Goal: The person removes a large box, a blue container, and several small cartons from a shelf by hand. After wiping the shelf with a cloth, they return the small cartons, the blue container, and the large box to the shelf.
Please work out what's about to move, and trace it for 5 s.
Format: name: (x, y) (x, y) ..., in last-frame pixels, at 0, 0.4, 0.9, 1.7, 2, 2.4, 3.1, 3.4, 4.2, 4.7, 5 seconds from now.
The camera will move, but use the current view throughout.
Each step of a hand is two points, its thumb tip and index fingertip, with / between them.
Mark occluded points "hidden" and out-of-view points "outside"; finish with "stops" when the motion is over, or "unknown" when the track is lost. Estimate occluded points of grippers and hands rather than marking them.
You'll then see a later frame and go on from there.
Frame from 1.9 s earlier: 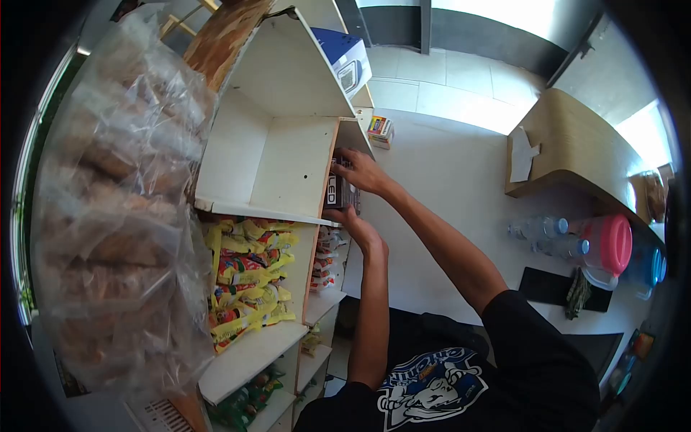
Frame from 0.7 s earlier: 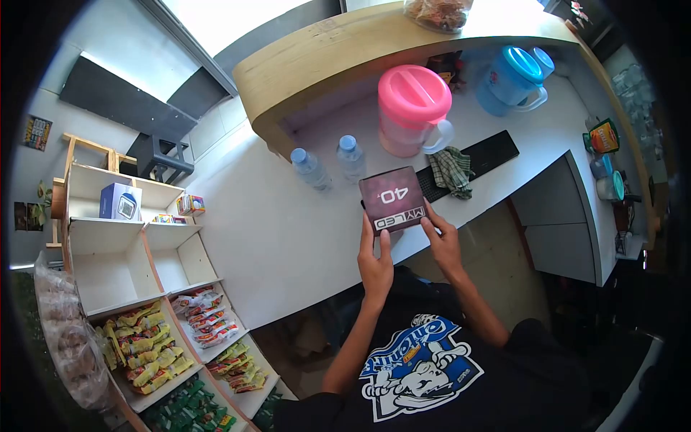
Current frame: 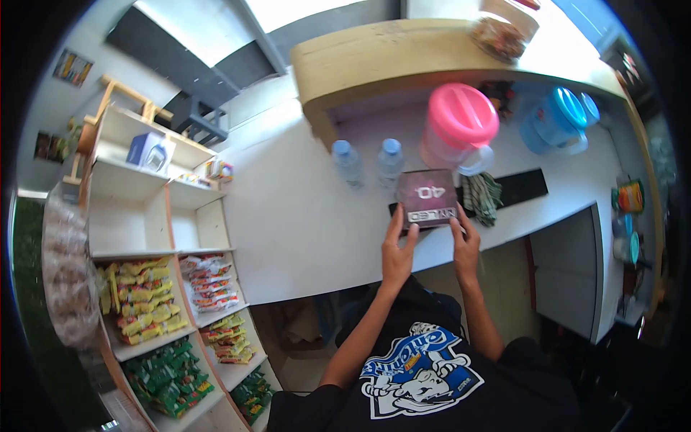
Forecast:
blue box: (151, 152) (151, 152) (151, 152) (153, 148) (181, 135) (300, 208) (362, 215) stops
small colorful carton: (219, 171) (219, 171) (219, 171) (219, 171) (219, 171) (219, 171) (219, 171) (219, 171) (215, 172) (278, 164) (322, 179)
left hand: (416, 226)/(399, 205) (325, 243)/(334, 235) (206, 246)/(216, 232) (163, 180)/(172, 175) (172, 180)/(178, 177) (288, 225)/(285, 217) (348, 235)/(337, 215) (303, 229)/(302, 221) (211, 171)/(211, 178) (264, 167)/(264, 162) (301, 178)/(306, 170)
right hand: (452, 219)/(456, 203) (417, 250)/(418, 242) (197, 170)/(209, 165) (153, 131)/(164, 133) (198, 125)/(205, 129) (323, 218)/(328, 204) (377, 244)/(389, 226) (314, 235)/(307, 222) (211, 159)/(215, 162) (269, 174)/(285, 156) (308, 188)/(332, 173)

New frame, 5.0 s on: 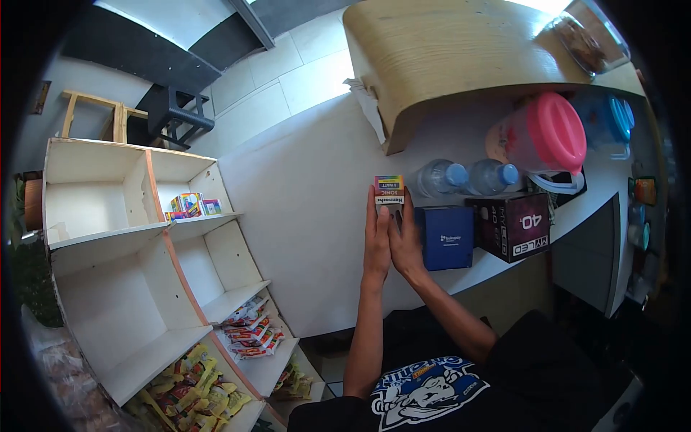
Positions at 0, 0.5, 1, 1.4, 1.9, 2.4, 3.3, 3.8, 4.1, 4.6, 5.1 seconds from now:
small colorful carton: (208, 207) (208, 207) (208, 207) (208, 207) (198, 210) (291, 159) (373, 169) stops
small colorful carton: hidden hidden hidden hidden hidden hidden hidden (183, 202) (183, 202) (173, 202) (286, 174)
left hand: (383, 207)/(373, 185) (390, 209)/(384, 194) (286, 221)/(281, 212) (224, 196)/(227, 193) (204, 214)/(207, 198) (289, 187)/(282, 174) (360, 196)/(349, 181) (234, 200)/(225, 204) (183, 204)/(185, 218) (179, 198)/(179, 206) (313, 196)/(277, 198)
right hand: (384, 213)/(406, 188) (397, 212)/(415, 194) (330, 207)/(323, 207) (218, 182)/(221, 181) (192, 204)/(197, 197) (291, 173)/(302, 151) (368, 212)/(387, 184) (249, 185)/(248, 179) (177, 190)/(183, 191) (167, 210)/(167, 199) (290, 188)/(299, 164)

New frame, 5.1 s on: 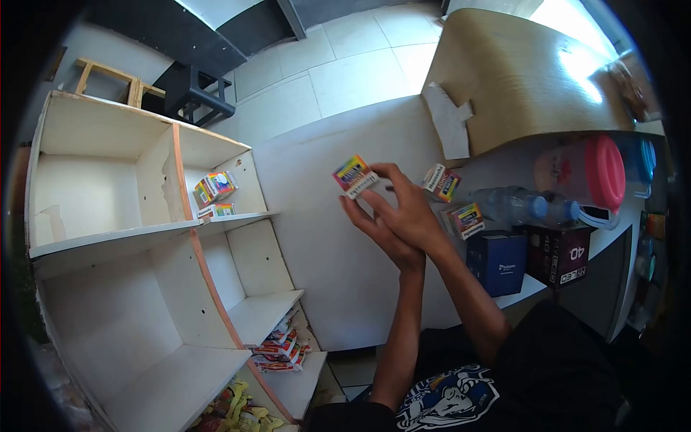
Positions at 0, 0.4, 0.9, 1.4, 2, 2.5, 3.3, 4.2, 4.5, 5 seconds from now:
small colorful carton: (355, 177) (424, 222) (443, 222) stops
small colorful carton: (215, 188) (215, 188) (215, 188) (215, 188) (205, 184) (204, 188) (202, 192) (271, 163) (369, 238) (469, 273)
small colorful carton: (217, 212) (217, 212) (217, 212) (217, 212) (217, 212) (217, 212) (213, 214) (254, 185) (338, 249) (444, 275)
left hand: (396, 210)/(344, 204) (440, 252)/(409, 233) (442, 260)/(420, 238) (305, 215)/(280, 210) (243, 188)/(219, 215) (225, 197)/(217, 215) (219, 209)/(219, 203) (268, 197)/(258, 191) (338, 265)/(319, 255) (436, 282)/(415, 271)
right hand: (366, 196)/(372, 168) (431, 255)/(441, 223) (444, 279)/(455, 246) (345, 190)/(338, 184) (209, 188)/(201, 174) (212, 192)/(204, 178) (222, 218)/(202, 210) (273, 181)/(277, 149) (376, 280)/(387, 229) (458, 300)/(483, 261)

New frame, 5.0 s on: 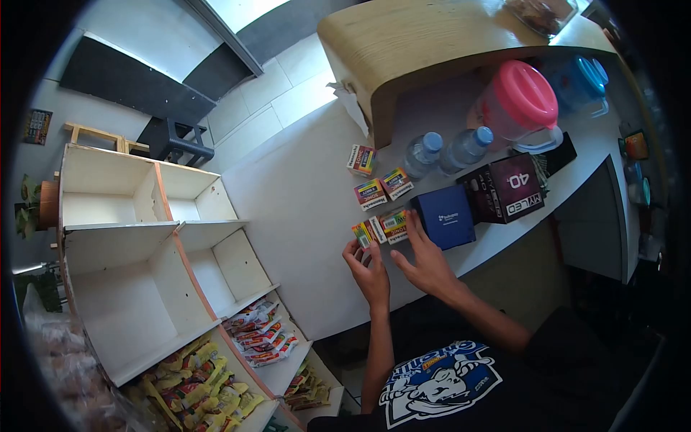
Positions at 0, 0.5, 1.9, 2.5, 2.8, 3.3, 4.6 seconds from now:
small colorful carton: (395, 225) (407, 223) (403, 210) stops
small colorful carton: (369, 231) (378, 220) stops
green checkered cloth: hidden (539, 173) (539, 173) (530, 165) (547, 185) (594, 198) (582, 265)
left hand: (374, 243)/(357, 240) (375, 231)/(363, 228) (531, 253)/(528, 247) (524, 174)/(515, 173) (539, 187)/(530, 187) (581, 208)/(573, 205) (569, 289)/(562, 280)
right hand: (396, 254)/(411, 212) (401, 268)/(408, 228) (561, 227)/(560, 224) (530, 189)/(539, 167) (554, 194)/(551, 187) (600, 210)/(598, 195) (579, 230)/(582, 206)

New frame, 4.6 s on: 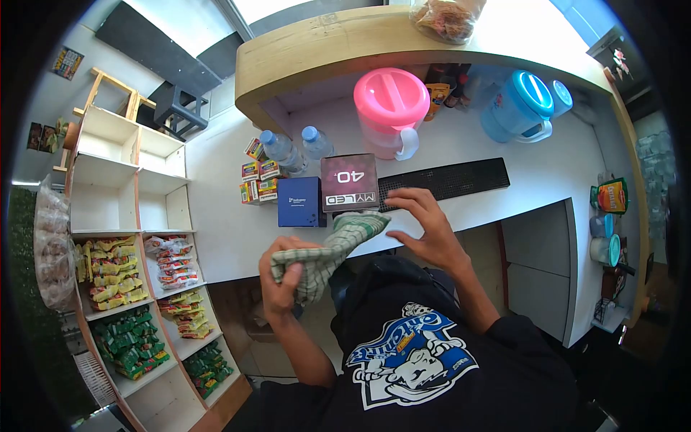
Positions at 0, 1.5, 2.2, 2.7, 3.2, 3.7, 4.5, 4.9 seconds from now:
green checkered cloth: (326, 251) (321, 247) (220, 278) (162, 225) (112, 206) (112, 199) (101, 190) (86, 203)
left hand: (300, 266)/(302, 257) (294, 258)/(293, 255) (230, 270)/(226, 261) (219, 254)/(211, 249) (221, 252)/(208, 243) stops
right hand: (391, 232)/(388, 203) (367, 235)/(369, 217) (251, 266)/(253, 250) (180, 218)/(187, 208) (127, 215)/(115, 213) (128, 209)/(116, 209) (121, 188)/(111, 186) (96, 205)/(80, 195)

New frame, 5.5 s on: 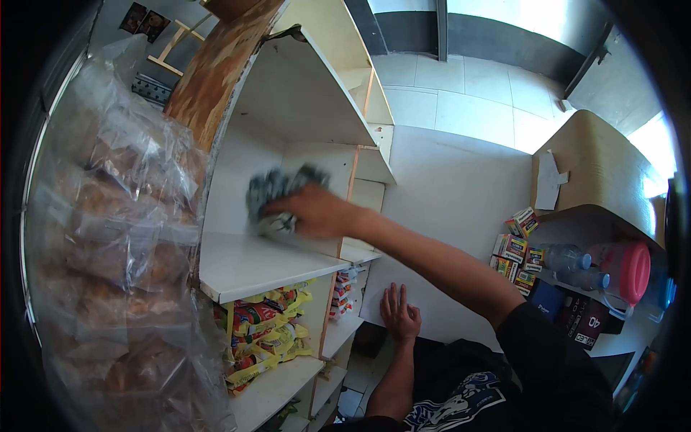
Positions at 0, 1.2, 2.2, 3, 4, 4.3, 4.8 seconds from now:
green checkered cloth: (281, 195) (296, 269) (362, 189) (344, 234) hidden hidden (364, 180)
right hand: (290, 236)/(274, 218) (290, 325)/(267, 288) (357, 207)/(342, 196) (333, 241)/(319, 239) (306, 216)/(297, 200) (321, 189)/(313, 179) (366, 194)/(352, 181)

